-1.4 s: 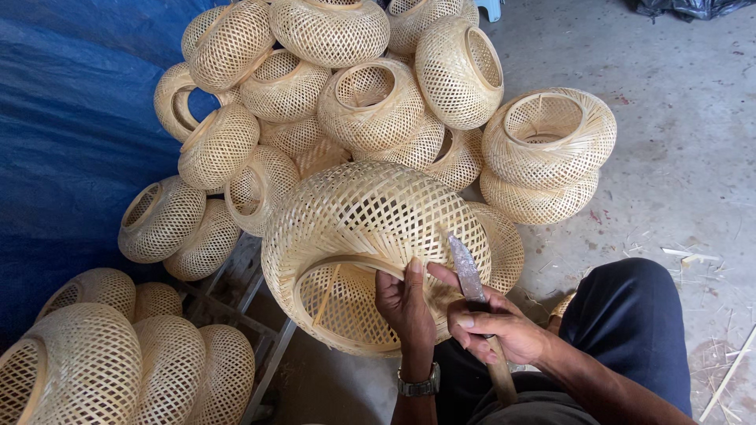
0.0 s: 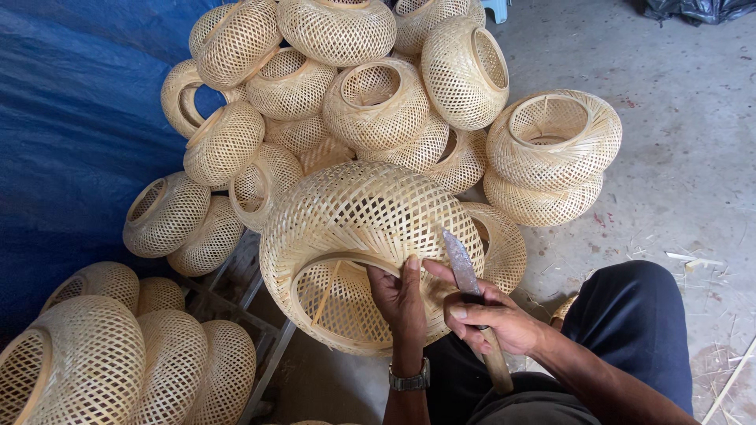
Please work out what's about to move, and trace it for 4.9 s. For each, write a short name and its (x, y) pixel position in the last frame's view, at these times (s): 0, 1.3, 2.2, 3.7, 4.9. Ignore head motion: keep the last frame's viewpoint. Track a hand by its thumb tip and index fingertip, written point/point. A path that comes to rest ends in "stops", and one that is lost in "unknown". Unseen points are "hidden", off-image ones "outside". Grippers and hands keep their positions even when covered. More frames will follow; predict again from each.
knife with wooden handle: (476, 309) (494, 287) (501, 243) (514, 274) (519, 260)
left hand: (411, 261)/(389, 244) (412, 265)/(375, 243) (427, 268)/(407, 255) (432, 262)/(404, 244) (430, 267)/(405, 245)
right hand: (455, 309)/(431, 265) (469, 281)/(451, 258) (463, 252)/(466, 208) (463, 274)/(449, 225) (471, 249)/(463, 216)

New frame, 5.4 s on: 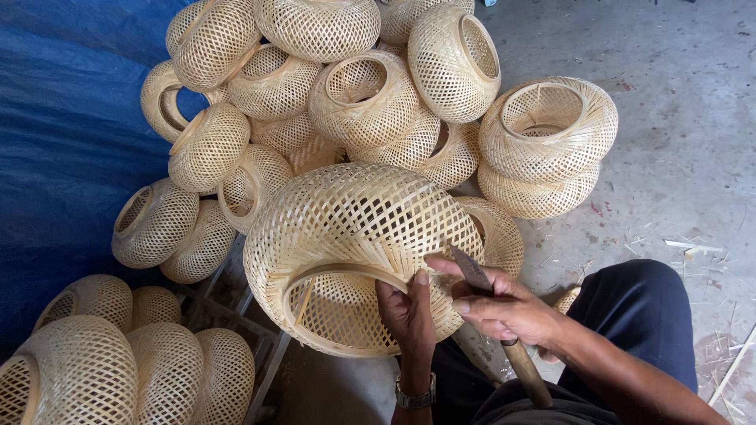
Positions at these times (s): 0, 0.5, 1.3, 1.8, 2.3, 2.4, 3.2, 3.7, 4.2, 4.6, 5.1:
knife with wooden handle: (499, 322) (492, 335) (513, 279) (508, 275) (504, 269) (504, 270) (507, 271) (509, 275) (512, 297) (523, 289) (524, 284)
left hand: (420, 276)/(399, 257) (414, 276)/(398, 259) (401, 277)/(393, 256) (402, 279)/(392, 256) (418, 271)/(398, 251) (421, 271)/(400, 250) (418, 257)/(405, 248) (421, 264)/(401, 247) (399, 275)/(386, 255) (377, 262)/(373, 253) (395, 262)/(380, 236)
right hand: (461, 306)/(432, 261) (455, 321)/(427, 268) (471, 262)/(474, 233) (454, 272)/(456, 229) (457, 262)/(461, 217) (457, 259)/(458, 217) (460, 257)/(468, 206) (462, 262)/(470, 209) (460, 283)/(469, 226) (476, 271)/(470, 223) (459, 277)/(449, 223)

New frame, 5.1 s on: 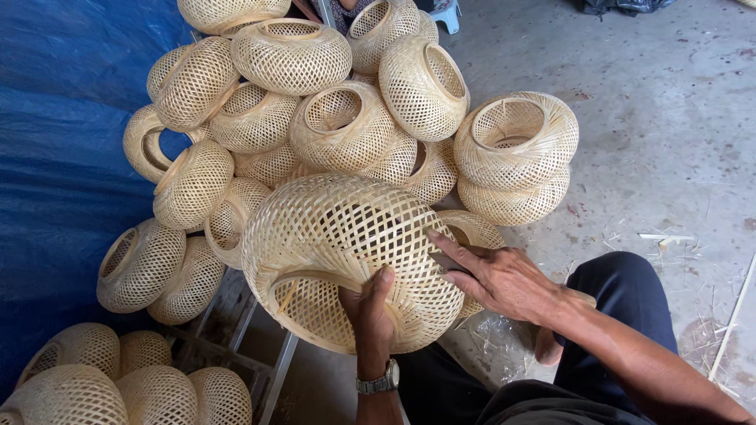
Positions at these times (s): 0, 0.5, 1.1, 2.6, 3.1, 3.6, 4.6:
woven bamboo lampshade: (353, 262) (354, 263) (357, 267) (366, 271) stops
knife with wooden handle: (510, 281) (508, 281) (539, 249) (519, 261) (517, 252) (518, 240) (510, 251)
left hand: (387, 274)/(370, 250) (388, 277)/(369, 251) (374, 287)/(355, 254) (357, 307)/(344, 260) (351, 310)/(344, 263) (347, 313)/(338, 270) (335, 317)/(337, 274)
right hand: (449, 281)/(434, 231) (448, 281)/(425, 243) (484, 207)/(491, 175) (455, 281)/(429, 228) (459, 278)/(425, 259) (464, 234)/(452, 197) (461, 241)/(442, 219)

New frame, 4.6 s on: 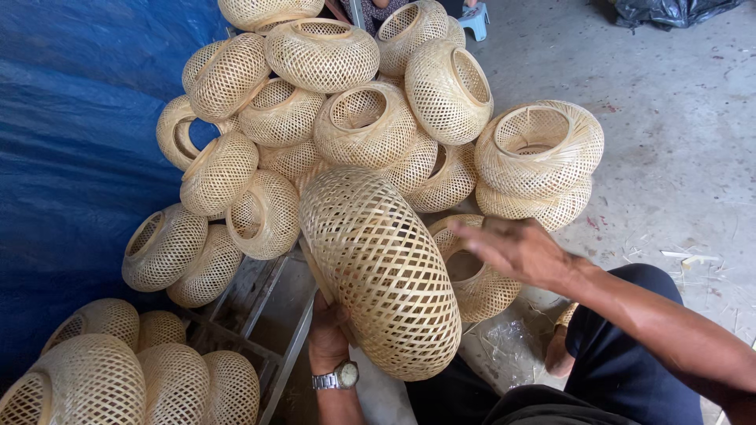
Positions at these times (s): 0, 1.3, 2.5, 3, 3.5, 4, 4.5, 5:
knife with wooden handle: (524, 254) (522, 278) (515, 297) (521, 293) (514, 289) (505, 281) (499, 280) (509, 286)
left hand: (346, 309)/(349, 269) (373, 306)/(365, 265) (390, 331)/(378, 286) (389, 333)/(375, 288) (391, 315)/(376, 288) (390, 303)/(366, 268) (382, 308)/(369, 274) (380, 322)/(361, 281)
right hand: (476, 243)/(458, 219) (464, 256)/(457, 228) (441, 309)/(441, 284) (450, 306)/(446, 272) (448, 301)/(441, 269) (445, 298)/(433, 270) (443, 315)/(430, 276) (443, 306)/(437, 277)

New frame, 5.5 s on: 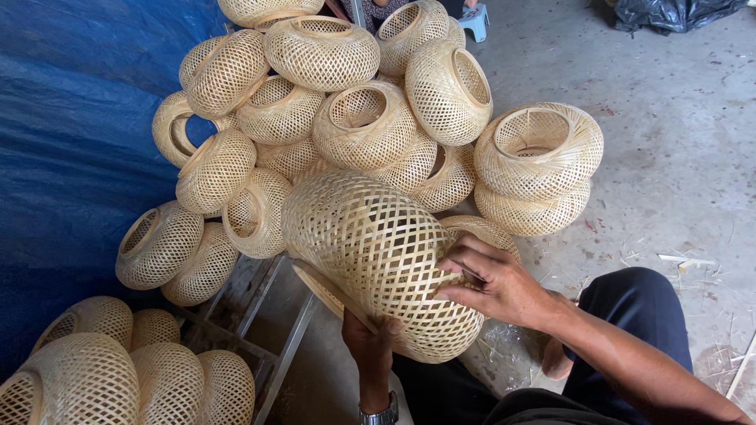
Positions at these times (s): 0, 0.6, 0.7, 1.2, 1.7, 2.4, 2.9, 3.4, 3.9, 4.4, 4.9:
woven bamboo lampshade: (383, 266) (382, 269) (384, 269) (391, 263) (401, 263) (396, 261) (396, 256) (405, 256) (392, 257) (366, 262) (368, 262)
knife with wooden handle: (510, 288) (518, 284) (518, 280) (508, 247) (491, 226) (504, 217) (504, 234) (496, 244) (540, 237) (530, 249) (515, 255)
left hand: (394, 320)/(368, 284) (395, 324)/(371, 293) (398, 325)/(374, 292) (405, 316)/(382, 279) (407, 317)/(388, 277) (400, 316)/(383, 274) (396, 279)/(386, 250) (405, 277)/(398, 253) (401, 277)/(385, 250) (406, 279)/(383, 259) (402, 284)/(383, 264)
right hand: (441, 302)/(439, 272) (452, 286)/(446, 267) (452, 279)/(444, 262) (447, 273)/(429, 253) (442, 272)/(422, 250) (443, 245)/(424, 202) (450, 275)/(430, 244) (452, 298)/(436, 266) (467, 246)/(447, 216) (451, 265)/(426, 219) (440, 275)/(411, 228)

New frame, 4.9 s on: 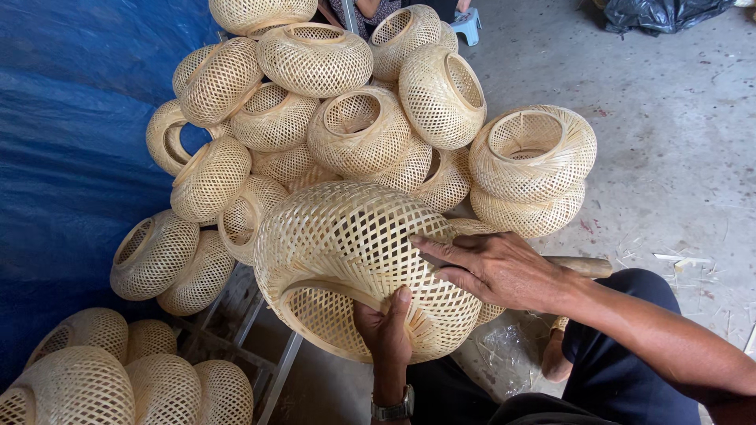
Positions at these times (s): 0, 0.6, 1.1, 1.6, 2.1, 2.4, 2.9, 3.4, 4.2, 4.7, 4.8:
woven bamboo lampshade: (367, 270) (369, 272) (372, 271) (381, 264) (386, 265) (387, 263) (396, 260) (378, 259) (373, 261) stops
knife with wooden handle: (515, 263) (510, 256) (549, 238) (519, 269) (516, 246) (525, 241) (521, 248) (498, 329) (494, 341) (486, 340) (484, 339)
left hand: (402, 293)/(383, 272) (399, 293)/(377, 270) (391, 299)/(370, 271) (385, 301)/(368, 264) (389, 298)/(377, 265) (387, 291)/(383, 266) (378, 266)/(385, 257) (388, 275)/(392, 262) (409, 281)/(379, 253) (402, 280)/(375, 256) (401, 279)/(373, 255)
right hand: (440, 284)/(411, 237) (437, 267)/(414, 241) (465, 224)/(455, 188) (442, 291)/(412, 239) (454, 249)/(425, 232) (456, 217)/(460, 190) (455, 236)/(450, 194) (458, 315)/(437, 267) (456, 326)/(431, 268) (447, 324)/(421, 266) (445, 322)/(420, 265)

